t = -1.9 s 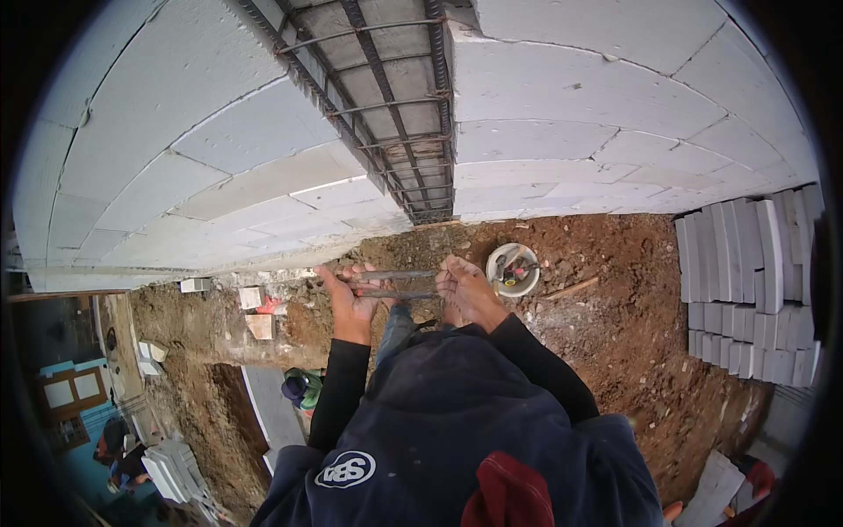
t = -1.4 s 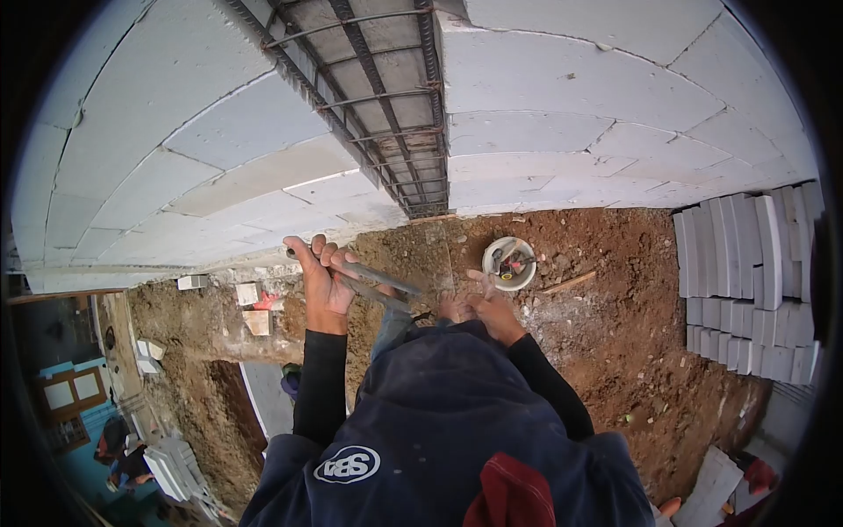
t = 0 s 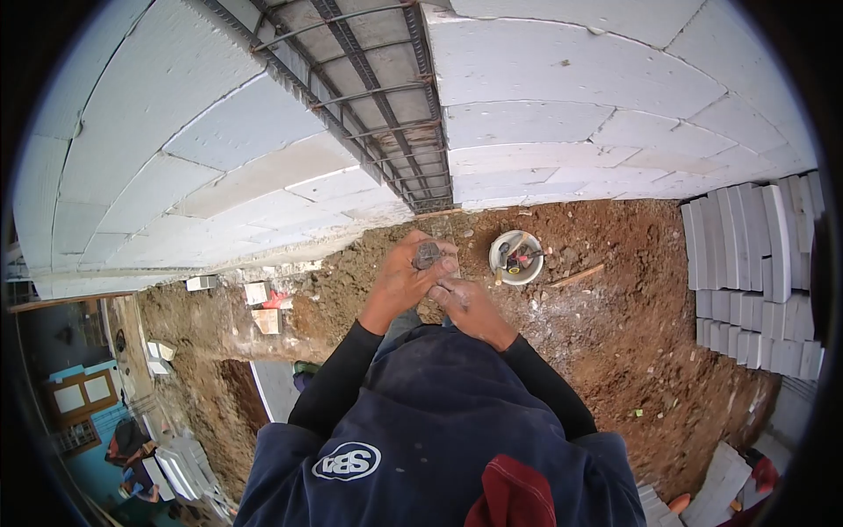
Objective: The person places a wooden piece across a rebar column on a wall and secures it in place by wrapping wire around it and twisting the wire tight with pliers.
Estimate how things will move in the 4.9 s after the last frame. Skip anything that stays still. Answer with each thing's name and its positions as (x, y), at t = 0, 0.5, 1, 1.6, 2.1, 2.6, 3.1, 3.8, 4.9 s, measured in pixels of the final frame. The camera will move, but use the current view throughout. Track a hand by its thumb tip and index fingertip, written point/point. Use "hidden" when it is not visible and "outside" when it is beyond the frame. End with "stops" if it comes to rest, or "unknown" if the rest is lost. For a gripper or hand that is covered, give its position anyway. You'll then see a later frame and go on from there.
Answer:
long-handled metal pliers: (424, 258) (390, 278) (400, 250) (487, 274) (535, 288) (531, 288) (536, 278) (531, 291) (561, 283)
left hand: (450, 257)/(449, 250) (408, 260)/(379, 219) (370, 195)/(390, 208) unknown
right hand: (432, 295)/(430, 286) (422, 274)/(417, 276) (416, 275)/(427, 261) (549, 270)/(541, 273) (544, 284)/(542, 282) (536, 290)/(536, 282) (539, 279)/(538, 272) (533, 277)/(530, 275) (566, 265)/(561, 259)

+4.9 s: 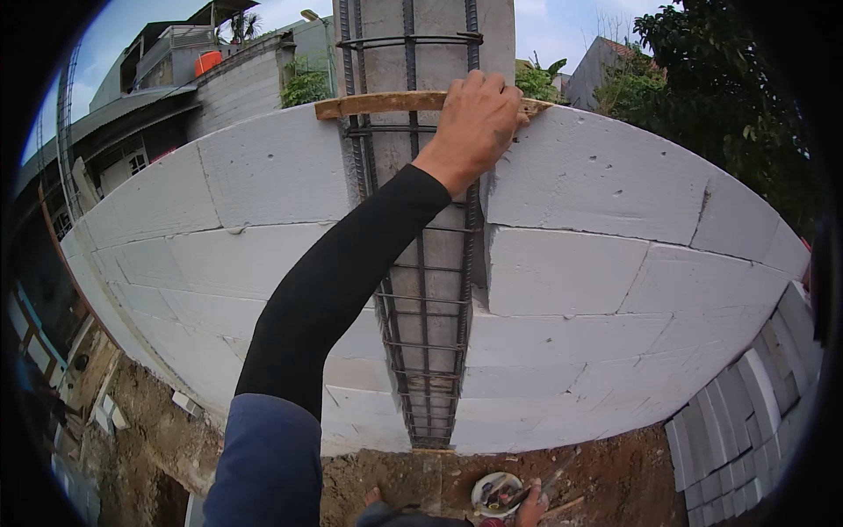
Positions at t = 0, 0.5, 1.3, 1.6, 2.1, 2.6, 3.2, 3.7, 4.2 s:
long-handled metal pliers: (532, 493) (626, 433) (640, 116) (619, 101) (613, 115) (598, 112) stops
thin tie wire: hidden hidden (675, 280) (685, 248) (657, 242) (642, 271) (506, 250) (536, 144) (517, 82)
left hand: (524, 122)/(513, 97) (487, 111)/(461, 74) (485, 106)/(462, 94) (485, 105)/(460, 92) (486, 107)/(466, 96) (484, 107)/(461, 58) (482, 260)/(483, 268) (463, 174)/(465, 162) (454, 128)/(444, 120)
right hand: (537, 479)/(535, 478) (615, 440)/(615, 426) (660, 160)/(679, 134) (646, 133)/(646, 104) (638, 131)/(640, 99) (624, 116)/(623, 112) (533, 239)/(542, 238) (584, 148)/(573, 145) (538, 69)/(530, 71)

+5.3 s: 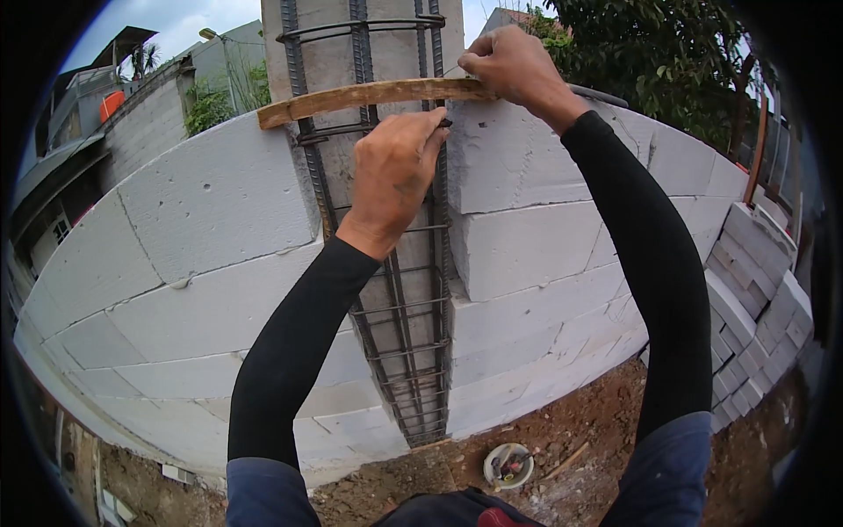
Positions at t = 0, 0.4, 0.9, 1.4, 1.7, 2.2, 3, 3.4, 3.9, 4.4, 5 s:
long-handled metal pliers: (593, 95) (593, 95) (593, 95) (593, 95) (593, 95) (593, 95) hidden hidden hidden hidden (562, 87)
thin tie wire: (450, 70) (451, 73) (531, 301) (515, 307) (556, 302) (536, 239) (531, 225) (572, 204) (541, 229) (553, 224) (567, 220)
left hand: (444, 134)/(444, 112) (445, 107)/(454, 88) (450, 89)/(451, 74) (449, 95)/(447, 82) (457, 94)/(451, 80) (454, 88)/(442, 81) (439, 94)/(434, 83) (439, 91)/(430, 82) (450, 92)/(430, 82) unknown
right hand: (465, 61)/(476, 59) (465, 66)/(471, 65) (466, 93)/(459, 94) (472, 93)/(465, 97) (475, 90)/(465, 92) (475, 95)/(472, 85) (477, 76)/(467, 69) (475, 81)/(459, 72) (471, 83)/(463, 75) unknown

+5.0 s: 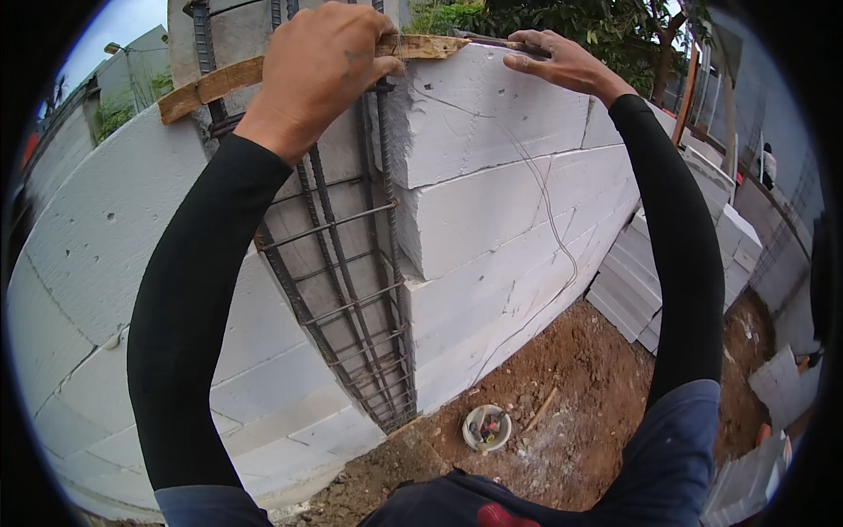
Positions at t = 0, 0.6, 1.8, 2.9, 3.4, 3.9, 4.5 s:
long-handled metal pliers: (507, 45) (557, 46) (484, 32) (496, 84) (503, 80) (507, 70) (508, 66)
wooden strip: (314, 61) (303, 60) (283, 62) (313, 60) (302, 63) (291, 66) (286, 65)
thin tie wire: (543, 184) (533, 149) (545, 130) (342, 188) (557, 252) (554, 240) (784, 137)
left hand: (395, 60)/(374, 38) (391, 58)/(371, 44) (371, 42)/(360, 45) (389, 60)/(378, 40) (384, 62)/(375, 42) (385, 61)/(371, 41) (375, 53)/(368, 48)
right hand: (509, 71)/(517, 32) (543, 60)/(561, 66) (531, 19)/outside (509, 90)/(532, 102) (518, 133)/(544, 96) (525, 67)/(548, 105) (557, 140)/(559, 105)

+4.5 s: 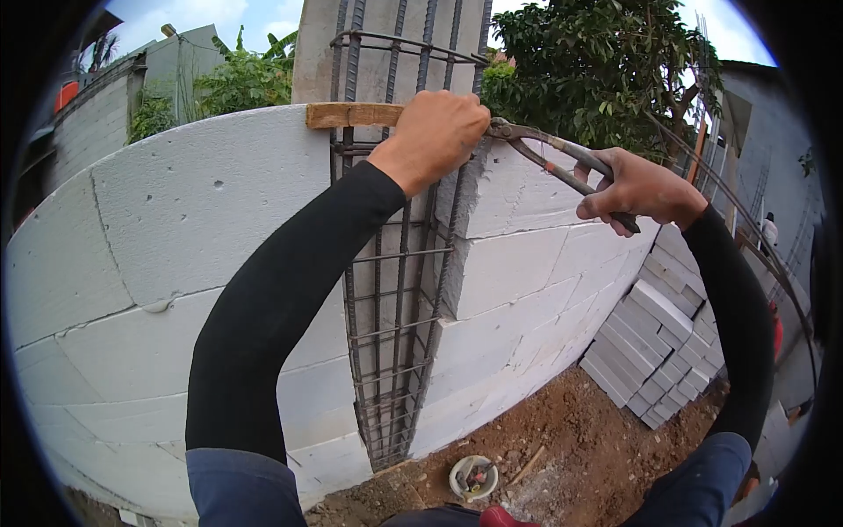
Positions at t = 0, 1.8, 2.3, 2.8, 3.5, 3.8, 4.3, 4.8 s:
long-handled metal pliers: (560, 158) hidden hidden (558, 155) (559, 156) (571, 141) (563, 128) (555, 150)
wooden strip: (402, 116) hidden hidden (498, 141) (407, 119) (410, 119) (417, 118) (405, 117)
thin tie wire: (738, 204) hidden hidden (694, 342) (704, 297) (736, 213) (691, 209) (558, 254)

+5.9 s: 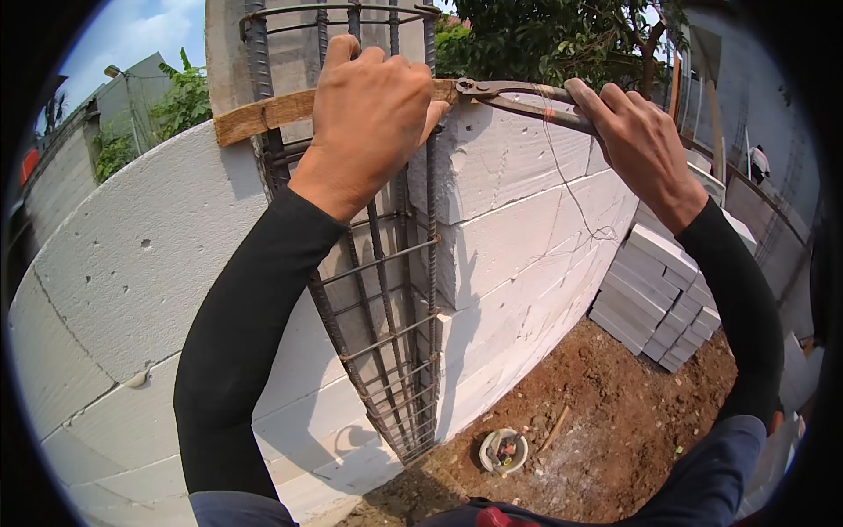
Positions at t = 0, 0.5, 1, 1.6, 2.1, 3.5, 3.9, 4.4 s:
long-handled metal pliers: (537, 103) (540, 111) (536, 126) (538, 113) (539, 88) (535, 99) (540, 126) (534, 87)
thin tie wire: (574, 198) (568, 190) (681, 226) (768, 223) hidden hidden (665, 281) (679, 291)
left hand: (436, 104)/(404, 96) (439, 102)/(402, 102) (433, 100)/(402, 96) (422, 101)/(403, 106) (415, 91)/(407, 109) (621, 427)/(613, 295) (580, 412)/(627, 330) (625, 380)/(680, 289)
right hand: (598, 112)/(572, 79) (606, 127)/(577, 83) (572, 194)/(576, 126) (560, 144)/(593, 157) (615, 114)/(573, 56) (589, 135)/(596, 80) (560, 144)/(589, 179) (614, 110)/(569, 50)

